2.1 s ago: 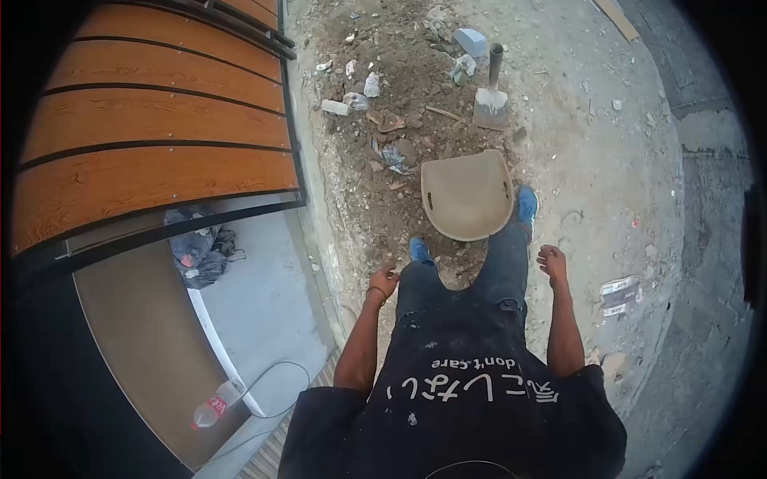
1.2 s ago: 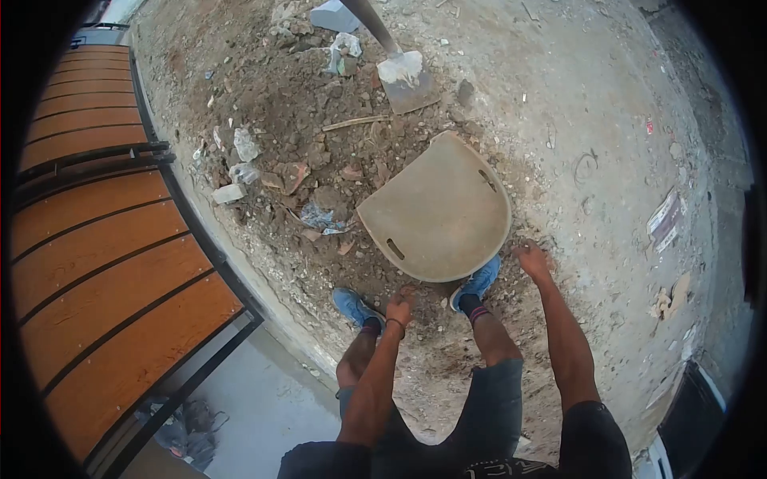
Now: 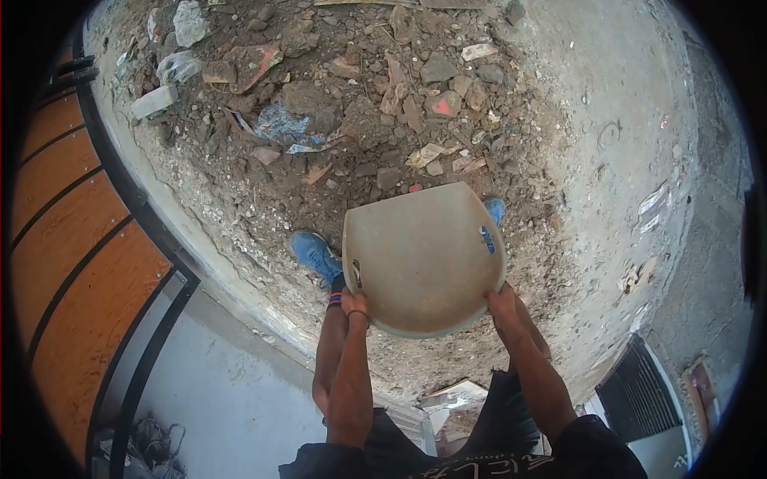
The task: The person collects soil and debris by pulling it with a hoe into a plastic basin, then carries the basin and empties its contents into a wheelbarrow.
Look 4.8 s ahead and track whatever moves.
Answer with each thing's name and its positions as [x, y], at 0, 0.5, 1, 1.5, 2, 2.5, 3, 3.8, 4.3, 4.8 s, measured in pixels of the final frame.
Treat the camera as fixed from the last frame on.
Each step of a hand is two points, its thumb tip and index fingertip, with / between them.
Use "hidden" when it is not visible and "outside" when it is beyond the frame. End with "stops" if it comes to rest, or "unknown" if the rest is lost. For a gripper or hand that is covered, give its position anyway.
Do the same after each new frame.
beige plastic scoop basin: [423, 260] [409, 269] [414, 252] [411, 247] [405, 251] [408, 244] stops
long-handled hoe: [453, 4] [453, 4] [453, 4] [453, 4] [453, 4] [453, 4] [471, 33] outside [454, 93] [607, 36]
left hand: [358, 291]/[354, 283] [342, 280]/[341, 273] [337, 272]/[337, 263] [354, 265]/[339, 259] [345, 284]/[336, 270] [292, 317]/[286, 303] [631, 144]/[598, 165] [491, 106]/[472, 89] [450, 326]/[435, 313] [523, 234]/[503, 219]
right hand: [488, 294]/[493, 287] [464, 303]/[468, 296] [477, 286]/[481, 279] [462, 280]/[465, 276] [497, 311]/[511, 282] unknown

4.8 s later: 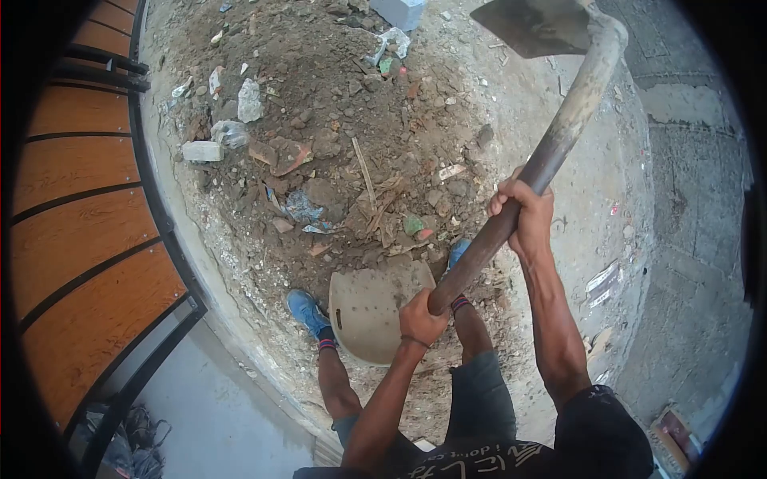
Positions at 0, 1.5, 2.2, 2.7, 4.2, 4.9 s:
long-handled hoe: [550, 156] [521, 120] [418, 243] [502, 189] [464, 242] [460, 255]
left hand: [446, 303]/[435, 294] [472, 268]/[461, 254] [405, 400]/[396, 394] [436, 353]/[424, 341] [401, 360]/[395, 348] [407, 406]/[395, 397]
right hand: [505, 183]/[513, 184] [502, 131]/[502, 134] [393, 277]/[395, 281] [469, 226]/[474, 225] [443, 254]/[444, 257] [429, 289]/[434, 285]

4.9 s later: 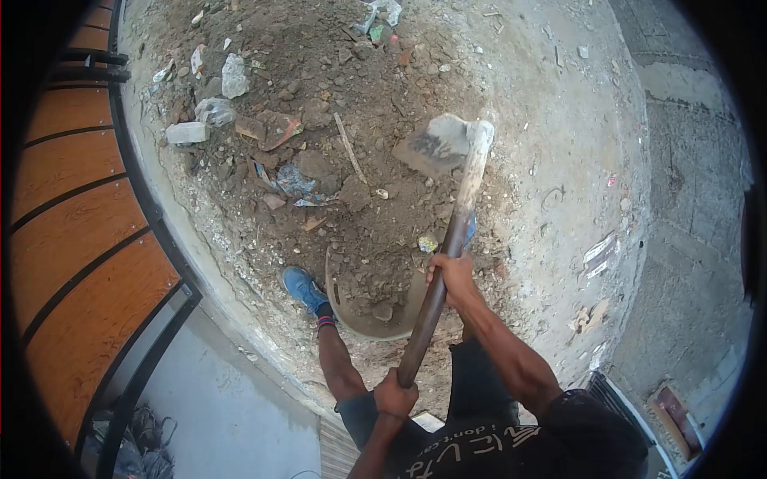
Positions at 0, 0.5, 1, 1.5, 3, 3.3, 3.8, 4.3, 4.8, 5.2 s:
long-handled hoe: [459, 224] [467, 147] [421, 236] [474, 120] [471, 236] [466, 248] [446, 286] [439, 203] [404, 324] [493, 222]
left hand: [413, 383]/[400, 374] [434, 275]/[422, 267] [417, 374]/[407, 366] [452, 272]/[441, 261] [388, 319]/[389, 308] [412, 364]/[405, 351] [413, 436]/[401, 426] [418, 337]/[409, 326] [389, 457]/[377, 448] [430, 353]/[421, 340]
right hand: [432, 260]/[437, 255] [455, 161]/[454, 163] [412, 256]/[419, 257] [456, 142]/[459, 142] [455, 234]/[454, 237] [455, 253]/[455, 256] [424, 319]/[430, 313] [424, 219]/[425, 224] [385, 348]/[391, 344] [474, 234]/[475, 237]

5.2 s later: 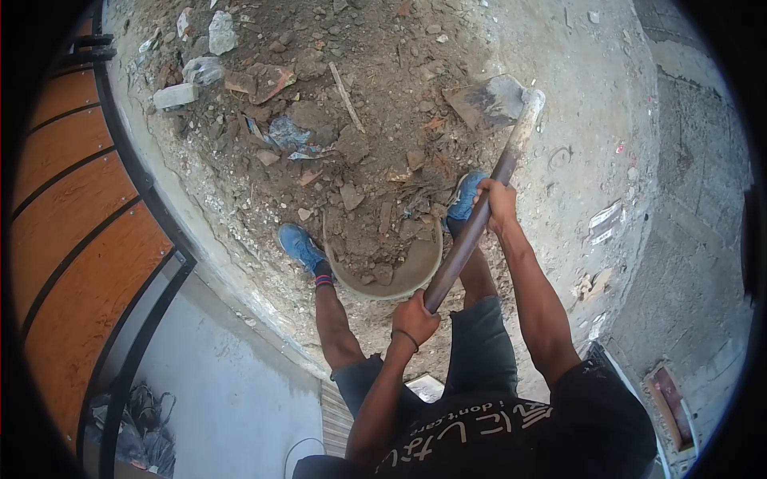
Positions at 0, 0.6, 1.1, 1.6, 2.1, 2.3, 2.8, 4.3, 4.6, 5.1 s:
long-handled hoe: [502, 171] [418, 301] [429, 197] [436, 286] [469, 137] [445, 190] [426, 274] [480, 176] [445, 198] [447, 219]
left hand: [433, 313]/[424, 297] [396, 436]/[384, 428] [425, 341]/[417, 333] [423, 426]/[411, 418] [443, 282]/[431, 269] [435, 327]/[425, 317] [408, 415]/[396, 404] [452, 345]/[442, 334] [441, 347]/[432, 337] [428, 381]/[418, 368]
right hand: [481, 183]/[483, 186] [398, 323]/[404, 320] [414, 215]/[417, 220] [416, 308]/[422, 302] [449, 154]/[450, 158] [432, 206]/[433, 209] [403, 296]/[408, 291] [436, 229]/[440, 226] [419, 229]/[423, 224] [415, 261]/[418, 257]

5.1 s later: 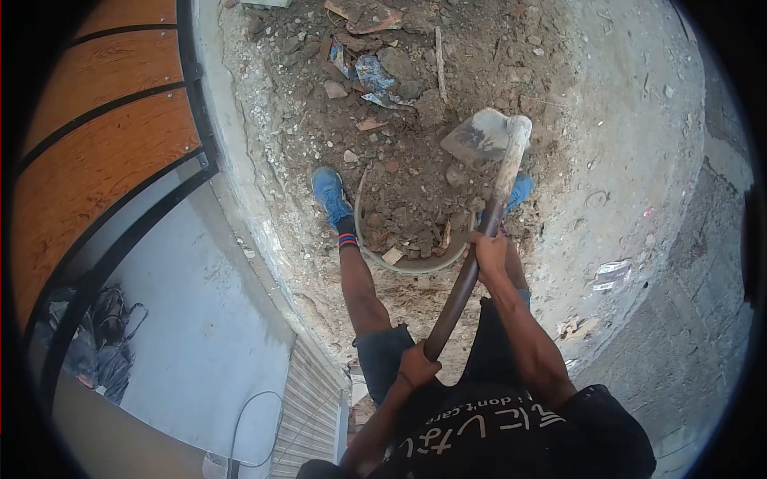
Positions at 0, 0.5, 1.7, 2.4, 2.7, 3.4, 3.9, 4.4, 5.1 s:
long-handled hoe: [493, 212] [454, 238] [460, 260] [524, 122] [526, 113] [495, 122] stops
small brown stone: hidden hidden hidden hidden hidden [478, 204] [478, 204] [477, 203] [443, 245]
left hand: [439, 362]/[431, 347] [433, 386]/[422, 376] [436, 409]/[428, 395] [604, 210]/[600, 210] [640, 177]/[622, 173] [353, 217]/[349, 213] [359, 200]/[353, 197] [357, 196]/[358, 201] [352, 195]/[354, 197]
right hand: [471, 237]/[475, 234] [436, 266]/[442, 263] [447, 285]/[453, 278] [576, 219]/[570, 221] [533, 296]/[546, 285] [494, 259]/[493, 253] [482, 213]/[485, 210] [480, 188]/[490, 190] [470, 227]/[479, 222]

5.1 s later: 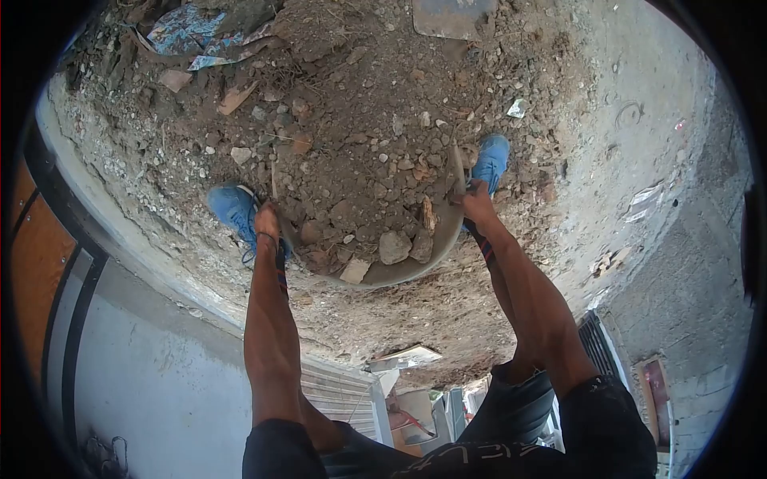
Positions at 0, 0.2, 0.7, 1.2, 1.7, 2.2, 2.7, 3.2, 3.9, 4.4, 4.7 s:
beige plastic scoop basin: [368, 211] [368, 213] [378, 265] hidden hidden outside outside [581, 463] [573, 437] [579, 423] [572, 420]
small brown stone: [422, 248] [422, 248] [449, 298] hidden outside outside outside [560, 473] [560, 441] [569, 424] [565, 420]
left hand: [271, 204]/[278, 202] [274, 205]/[281, 205] [262, 262]/[280, 263] unknown
right hand: [460, 195]/[473, 182] [459, 199]/[460, 194] [485, 244]/[479, 228] unknown

